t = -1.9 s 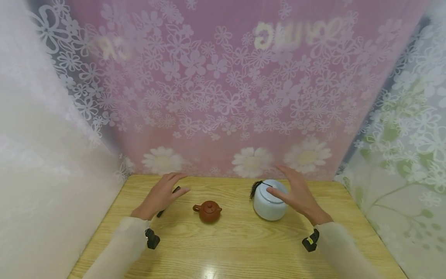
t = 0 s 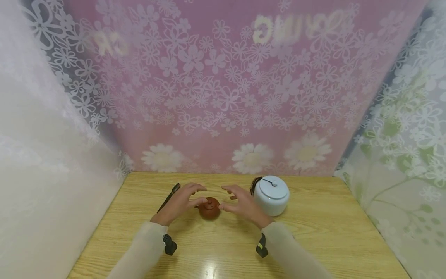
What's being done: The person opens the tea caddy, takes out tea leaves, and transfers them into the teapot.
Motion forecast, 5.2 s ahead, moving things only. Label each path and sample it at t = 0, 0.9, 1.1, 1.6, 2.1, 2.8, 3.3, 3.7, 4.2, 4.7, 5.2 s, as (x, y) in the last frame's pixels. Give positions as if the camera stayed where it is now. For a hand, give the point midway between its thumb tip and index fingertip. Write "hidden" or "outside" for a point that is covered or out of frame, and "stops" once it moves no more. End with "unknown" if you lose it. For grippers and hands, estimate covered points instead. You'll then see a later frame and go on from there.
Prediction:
small brown clay teapot lid: (210, 204) (210, 204) (210, 204) (211, 204) (211, 203) (211, 203) (210, 202) (206, 205) (200, 213) (198, 228) (199, 233)
left hand: (212, 195) (214, 201) (215, 201) (215, 202) (216, 202) (216, 202) (215, 200) (211, 204) (206, 212) (204, 225) (204, 230)
right hand: (225, 196) (221, 204) stops

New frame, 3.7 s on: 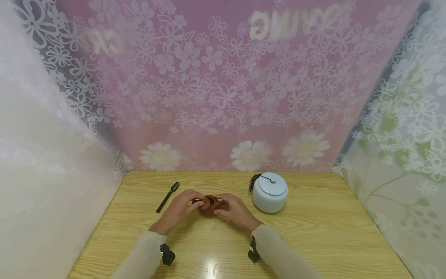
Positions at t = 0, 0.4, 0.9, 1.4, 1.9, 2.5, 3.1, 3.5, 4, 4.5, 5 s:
small brown clay teapot lid: (205, 203) (199, 211) (197, 226) (198, 232) stops
left hand: (210, 202) (205, 210) (203, 223) (203, 228) (203, 229) (206, 222) (211, 213) (216, 203) (226, 191) (238, 177) (252, 170)
right hand: (218, 203) (218, 204) (218, 204) (218, 203) (218, 204) (221, 202) (229, 199) (234, 194) (248, 187) (273, 176) (289, 172)

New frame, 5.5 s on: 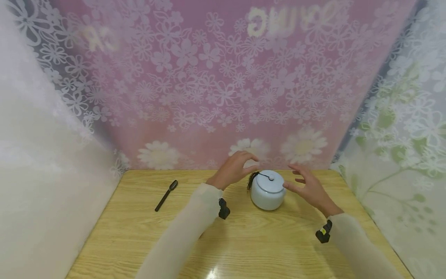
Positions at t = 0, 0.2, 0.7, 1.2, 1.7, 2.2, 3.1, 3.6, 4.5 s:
left hand: (264, 164) (267, 165) (275, 172) (279, 177) stops
right hand: (289, 173) (288, 175) (283, 177) (277, 179) stops

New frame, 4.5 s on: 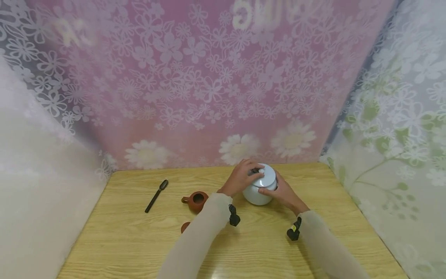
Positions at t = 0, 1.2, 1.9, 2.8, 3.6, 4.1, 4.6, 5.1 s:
white ceramic caddy lid with tassel: (263, 175) (257, 184) (250, 212) (254, 229) stops
left hand: (269, 171) (261, 180) (256, 209) (261, 226) (238, 196) (200, 178) (173, 177) (161, 191)

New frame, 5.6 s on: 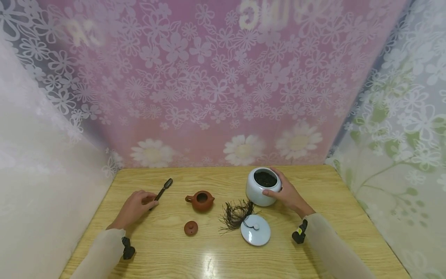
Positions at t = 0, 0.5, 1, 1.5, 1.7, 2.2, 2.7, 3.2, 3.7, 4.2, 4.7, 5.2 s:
dark long-handled tea scoop: (161, 193) (160, 196) (160, 196) (157, 193) (157, 192) (159, 184) (172, 175) (189, 169) (212, 167) (233, 167) (246, 171) (251, 171)
left hand: (164, 200) (161, 198) (157, 201) (154, 193) (154, 191) (157, 183) (169, 174) (185, 169) (208, 165) (230, 164) (246, 169) (255, 170)

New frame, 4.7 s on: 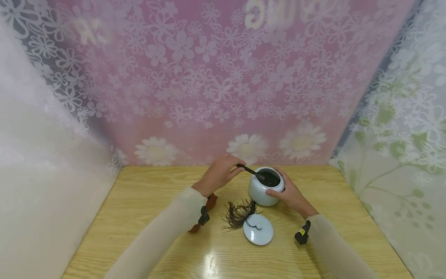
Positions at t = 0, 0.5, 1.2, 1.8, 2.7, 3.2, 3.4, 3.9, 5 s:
dark long-handled tea scoop: (250, 170) (255, 171) (257, 173) (256, 174) (252, 174) (245, 169) (238, 168) (216, 167) (185, 188)
left hand: (250, 168) (258, 170) (263, 174) (263, 176) (249, 172) (240, 168) (233, 167) (211, 167) (180, 185)

